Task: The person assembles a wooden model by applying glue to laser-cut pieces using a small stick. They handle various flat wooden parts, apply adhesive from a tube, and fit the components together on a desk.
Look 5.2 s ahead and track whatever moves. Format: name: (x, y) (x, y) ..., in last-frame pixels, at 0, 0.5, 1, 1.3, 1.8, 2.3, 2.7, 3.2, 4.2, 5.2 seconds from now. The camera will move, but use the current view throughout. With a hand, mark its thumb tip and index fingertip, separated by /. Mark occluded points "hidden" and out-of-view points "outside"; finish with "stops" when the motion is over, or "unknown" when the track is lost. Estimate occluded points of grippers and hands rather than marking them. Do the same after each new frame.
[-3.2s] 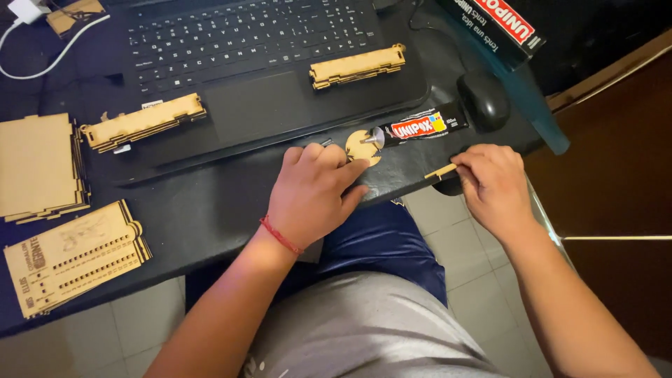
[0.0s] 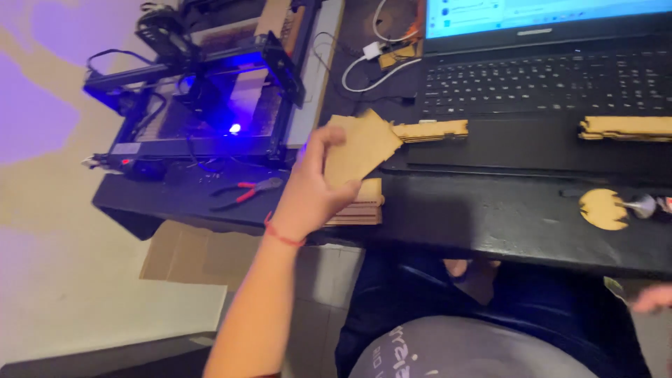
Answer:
plain rectangular wooden panel: (359, 149) (520, 202) (541, 214) (542, 218) (527, 238) (491, 219) (486, 211) (488, 210) (496, 205) (496, 205)
small wooden glue stick: hidden outside outside outside (662, 280) outside outside outside outside outside
left hand: (357, 180)/(346, 140) (435, 150)/(522, 194) (486, 216)/(480, 221) (491, 227)/(486, 225) (474, 220)/(482, 222) (456, 217)/(459, 214) (448, 208)/(433, 199) (469, 234)/(468, 217) (583, 265)/(591, 219) (422, 134)/(424, 120)
right hand: (664, 322)/(619, 314) (593, 205)/(658, 245) (605, 220)/outside (607, 223)/(668, 278) (573, 243)/(627, 291) (652, 265)/(668, 290) outside outside outside outside/(657, 276)

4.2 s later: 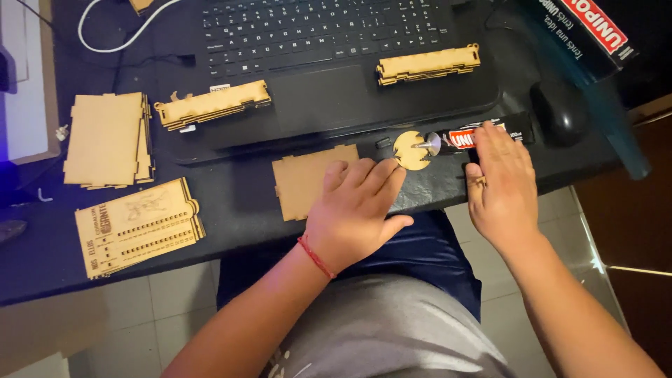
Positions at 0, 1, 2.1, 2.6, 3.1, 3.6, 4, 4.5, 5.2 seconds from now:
narrow notched wooden strip: (213, 102) (216, 97) (276, 195) (273, 193) (320, 199) (337, 218) (339, 221) (336, 225) (330, 231)
small wooden glue stick: (481, 181) (482, 197) (426, 159) (458, 129) (494, 113) (557, 85) (578, 58) (551, 61) (442, 152)
left hand: (404, 216)/(400, 174) (209, 114)/(208, 92) (274, 208)/(265, 201) (282, 212)/(266, 177) (311, 211)/(319, 222) (331, 228)/(338, 229) (332, 233)/(341, 232) (328, 237)/(337, 234) (324, 242)/(331, 231)
right hand: (469, 165)/(479, 129) (482, 206)/(454, 201) (433, 172)/(431, 176) (469, 145)/(469, 143) (586, 44)/(600, 52) (570, 100)/(609, 97) (607, 63)/(617, 54) (576, 65)/(555, 41) (449, 161)/(448, 157)

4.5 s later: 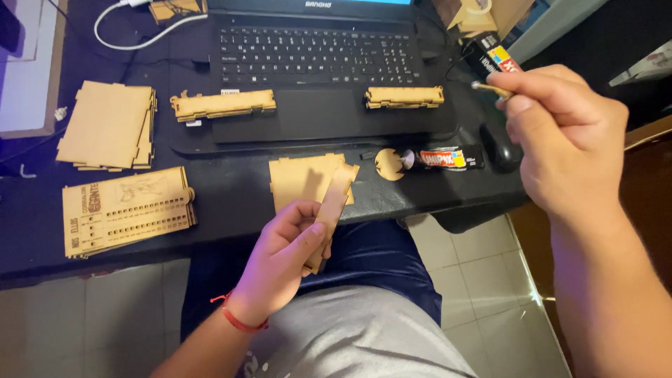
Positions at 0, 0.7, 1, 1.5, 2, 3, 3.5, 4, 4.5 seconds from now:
narrow notched wooden strip: (330, 214) (321, 224) (322, 225) (333, 220) (350, 199) (385, 197) stops
small wooden glue stick: (497, 91) (414, 169) (413, 173) (453, 101) (450, 138) (418, 201) (414, 206) (410, 211) (405, 226)
left hand: (321, 226)/(328, 225) (314, 234)/(320, 226) (315, 235)/(321, 226) (327, 228)/(333, 229) (343, 215)/(347, 215) (369, 213)/(366, 221) (367, 211)/(366, 219) (360, 207)/(366, 216) (362, 205)/(365, 216)
right hand: (512, 95)/(498, 79) (420, 176)/(419, 173) (413, 179)/(412, 176) (451, 108)/(455, 100) (457, 144)/(456, 143) (430, 203)/(424, 199) (425, 207)/(420, 206) (421, 215)/(416, 211) (416, 229)/(412, 226)

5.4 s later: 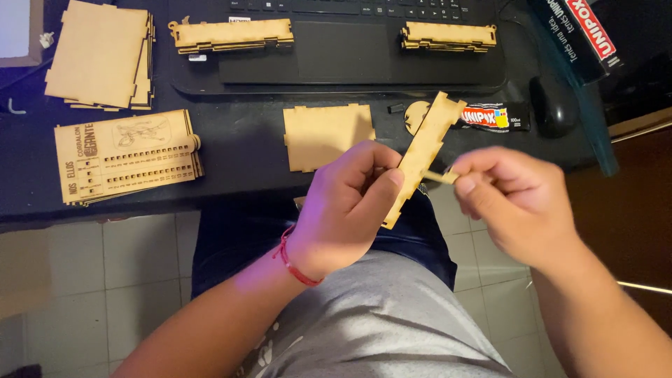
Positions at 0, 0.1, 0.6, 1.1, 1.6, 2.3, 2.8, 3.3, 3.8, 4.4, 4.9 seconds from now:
narrow notched wooden strip: (420, 159) (418, 159) (417, 159) (415, 169) (424, 186) (427, 179) (418, 181) (372, 170) (367, 174) stops
small wooden glue stick: (445, 178) (433, 197) (429, 200) (455, 174) (446, 199) (470, 188) (519, 162) (451, 141) (434, 126) (445, 114) (524, 69)
left hand: (390, 173)/(393, 189) (389, 173)/(392, 190) (390, 173)/(390, 189) (391, 180)/(389, 195) (405, 189)/(417, 204) (399, 198)/(402, 209) (394, 194)/(393, 205) (354, 179)/(360, 189) (348, 184)/(355, 191) (347, 185)/(355, 194) (352, 184)/(353, 196)
right hand: (462, 182)/(453, 176) (452, 197)/(443, 194) (444, 198)/(435, 199) (468, 179)/(465, 173) (455, 197)/(454, 196) (483, 192)/(480, 187) (526, 167)/(528, 161) (460, 149)/(460, 144) (440, 136)/(442, 131) (453, 126)/(455, 117) (537, 86)/(541, 77)

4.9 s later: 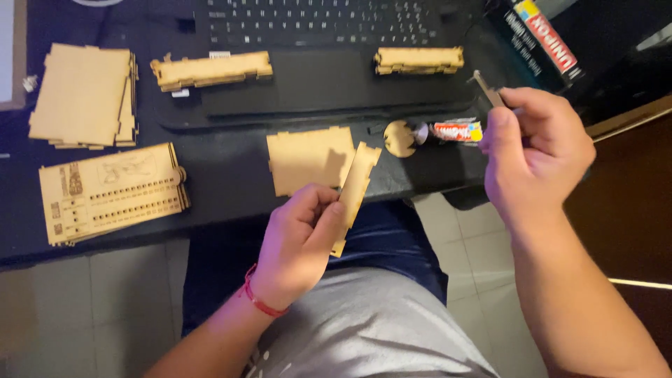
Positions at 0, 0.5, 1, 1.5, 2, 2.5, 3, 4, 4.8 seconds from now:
narrow notched wooden strip: (352, 197) (386, 185) (392, 185) (392, 188) (394, 189) (392, 182) (397, 178) (393, 176) (362, 171)
small wooden glue stick: (489, 92) (468, 140) (446, 154) (456, 150) (492, 141) (448, 197) (412, 214) (415, 221) (414, 143)
left hand: (338, 206)/(341, 218) (365, 193)/(368, 210) (369, 194)/(373, 209) (368, 198)/(374, 209) (370, 200)/(373, 213) (371, 192)/(374, 203) (374, 192)/(378, 203) (372, 189)/(371, 205) (348, 185)/(351, 191)
right hand: (502, 107)/(505, 98) (482, 149)/(481, 140) (460, 165)/(459, 154) (472, 161)/(470, 152) (499, 145)/(502, 138) (474, 200)/(467, 190) (429, 215)/(421, 216) (433, 220)/(424, 218) (424, 153)/(429, 163)

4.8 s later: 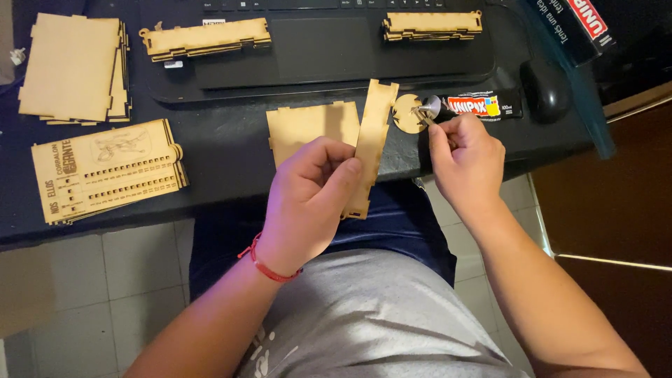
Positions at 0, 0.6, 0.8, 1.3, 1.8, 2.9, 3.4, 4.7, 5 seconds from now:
narrow notched wooden strip: (370, 148) (366, 149) (365, 147) (364, 145) (378, 144) (403, 132) (410, 137) (424, 156) (426, 158)
small wooden glue stick: (426, 119) (426, 112) (445, 98) (470, 83) (489, 107) (428, 202) (434, 193) (446, 205) (446, 214)
left hand: (354, 164)/(357, 170) (349, 165)/(352, 176) (348, 161)/(353, 171) (350, 157)/(353, 169) (368, 156)/(367, 166) (391, 146)/(389, 160) (396, 151)/(395, 164) (409, 167)/(411, 179) (411, 170)/(415, 181)
right hand: (437, 129)/(442, 140) (436, 125)/(440, 130) (459, 104)/(463, 117) (489, 87)/(488, 103) (498, 116)/(505, 115) (444, 205)/(443, 205) (449, 194)/(452, 199) (453, 216)/(463, 208) (464, 223)/(462, 210)

